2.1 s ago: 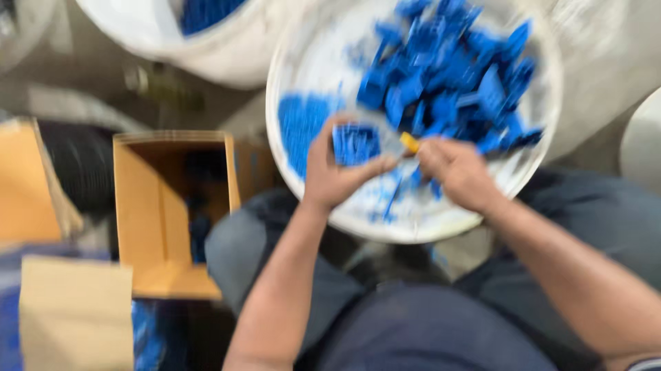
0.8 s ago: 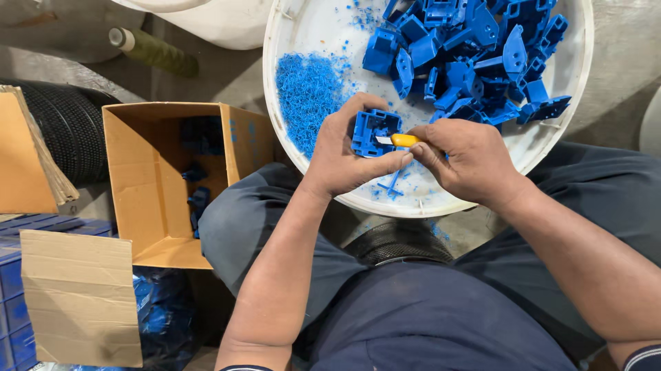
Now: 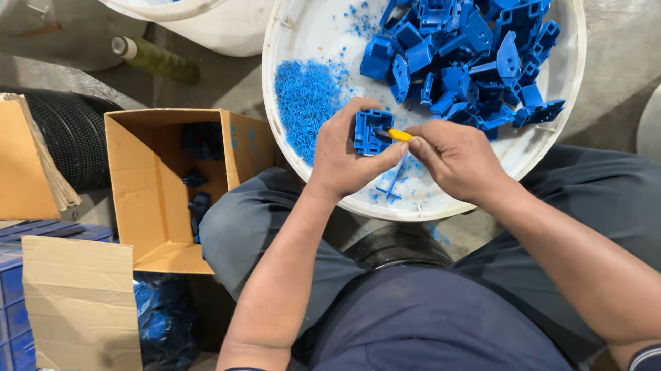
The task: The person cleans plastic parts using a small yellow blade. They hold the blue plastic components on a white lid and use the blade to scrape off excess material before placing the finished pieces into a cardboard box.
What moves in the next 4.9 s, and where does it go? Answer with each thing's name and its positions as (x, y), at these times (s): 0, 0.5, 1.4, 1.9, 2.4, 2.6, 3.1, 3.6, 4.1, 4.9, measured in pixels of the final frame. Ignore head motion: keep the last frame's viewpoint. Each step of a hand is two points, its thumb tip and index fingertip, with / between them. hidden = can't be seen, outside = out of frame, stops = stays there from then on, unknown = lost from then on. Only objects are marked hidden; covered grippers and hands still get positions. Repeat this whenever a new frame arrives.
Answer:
left hand: (405, 146)/(381, 111) (389, 146)/(379, 112) (397, 152)/(384, 115) (413, 145)/(380, 116) (419, 149)/(389, 116) (412, 146)/(386, 117) (413, 146)/(381, 111) (410, 150)/(384, 115) (407, 148)/(381, 113) (394, 161)/(387, 121)
right hand: (412, 141)/(407, 133) (412, 139)/(417, 141) (405, 147)/(399, 132) (410, 137)/(403, 132) (407, 141)/(404, 144) (405, 146)/(403, 146) (413, 138)/(407, 125) (411, 148)/(403, 129) (410, 146)/(400, 127) (404, 148)/(399, 139)

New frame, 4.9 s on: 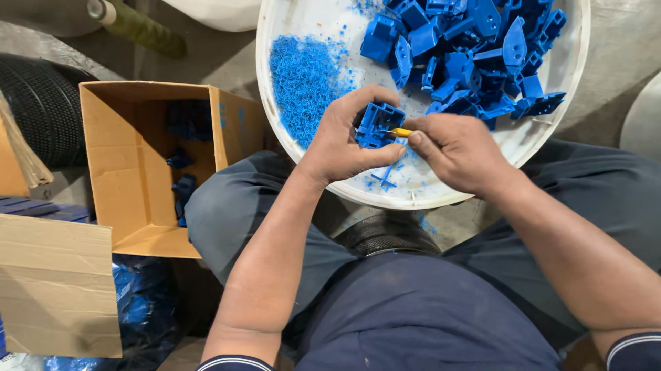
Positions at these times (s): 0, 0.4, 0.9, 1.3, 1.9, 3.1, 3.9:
left hand: (399, 151)/(394, 109) (398, 158)/(395, 111) (407, 148)/(395, 104) (405, 158)/(397, 110) (402, 163)/(397, 116) (408, 151)/(396, 112) (402, 164)/(398, 119)
right hand: (409, 138)/(403, 128) (404, 149)/(407, 126) (406, 140)/(404, 122) (413, 137)/(410, 129) (404, 151)/(408, 133) (409, 147)/(408, 127) (405, 148)/(408, 143)

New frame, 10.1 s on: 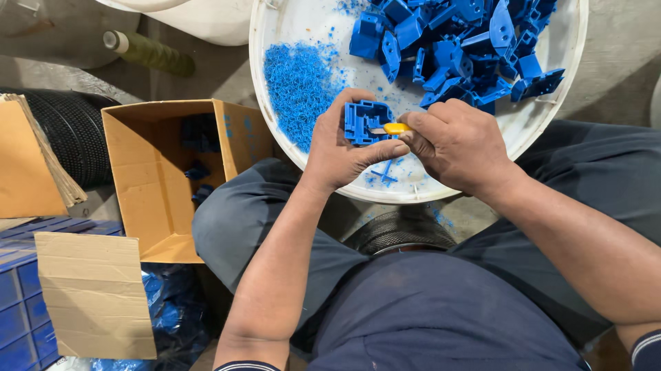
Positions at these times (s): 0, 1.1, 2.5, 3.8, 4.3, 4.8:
small yellow-handled blade: (395, 128) (393, 129) (400, 158) (399, 135) (392, 163) (411, 143)
blue plastic square housing: (366, 123) (367, 126) (377, 158) (361, 151) (355, 146) (368, 162)
left hand: (404, 150)/(375, 106) (409, 149)/(373, 108) (377, 176)/(368, 134) (364, 159)/(353, 135) (362, 154)/(349, 132) (362, 144)/(372, 131)
right hand: (404, 134)/(406, 122) (405, 136)/(405, 131) (390, 177)/(388, 141) (401, 140)/(398, 131) (398, 167)/(393, 157) (394, 164)/(402, 143)

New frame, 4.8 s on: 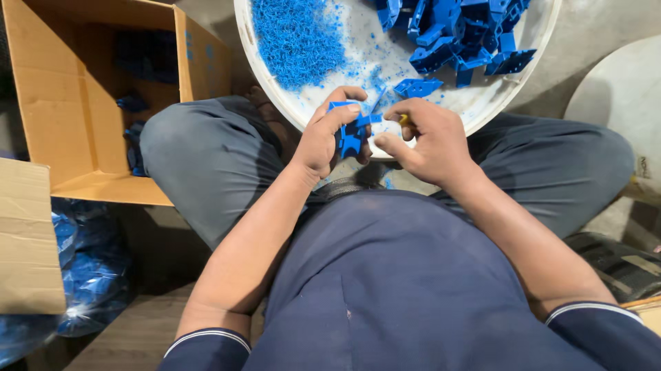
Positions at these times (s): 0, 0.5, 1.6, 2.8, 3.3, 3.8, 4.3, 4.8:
small yellow-handled blade: (403, 120) (392, 125) (391, 129) (384, 127) (383, 137) (385, 127) (387, 138) (444, 89)
blue plastic square housing: (353, 131) (355, 136) (355, 137) (354, 138) (352, 134) (350, 138) (311, 131) hidden
blue plastic flanged part: (417, 89) (417, 89) (417, 89) (417, 89) (417, 89) (417, 89) (417, 89) (405, 102)
left hand: (353, 109)/(363, 98) (357, 117)/(368, 113) (361, 114)/(367, 117) (347, 83)/(347, 103) (343, 76)/(344, 97) (339, 80)/(346, 98) (279, 77)/(286, 91) (68, 85)/(51, 53)
right hand: (382, 138)/(392, 118) (365, 141)/(392, 132) (366, 138)/(393, 140) (358, 153)/(385, 128) (357, 151)/(387, 140) (357, 153)/(389, 129) (375, 149)/(387, 134) (429, 100)/(445, 83)

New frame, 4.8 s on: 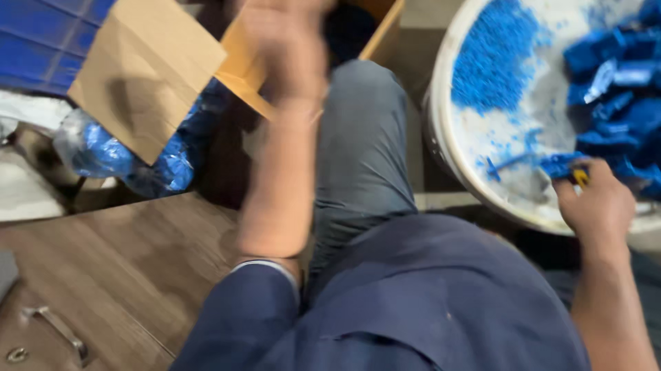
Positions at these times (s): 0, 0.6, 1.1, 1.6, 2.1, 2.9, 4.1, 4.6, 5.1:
small yellow-handled blade: (580, 177) (597, 185) (574, 159) (580, 164) (563, 156) (555, 159) (541, 160) (558, 158) (542, 158)
blue plastic flanged part: (561, 166) (589, 161) (568, 145) (581, 156) (567, 139) (549, 153) (545, 153) (550, 156) (551, 154)
left hand: (350, 5)/outside (588, 149)/(600, 136) (550, 145)/(561, 137) (565, 137)/(555, 135) (556, 112)/(549, 121) (552, 123)/(547, 121) (554, 123)/(546, 123) stops
right hand: (560, 179)/(584, 173) (568, 181)/(587, 167) (553, 159)/(563, 142) (555, 159)/(564, 156) (549, 153)/(557, 145) (502, 169)/(551, 154) (497, 166)/(543, 169) (505, 167)/(552, 161) (503, 166)/(541, 172)

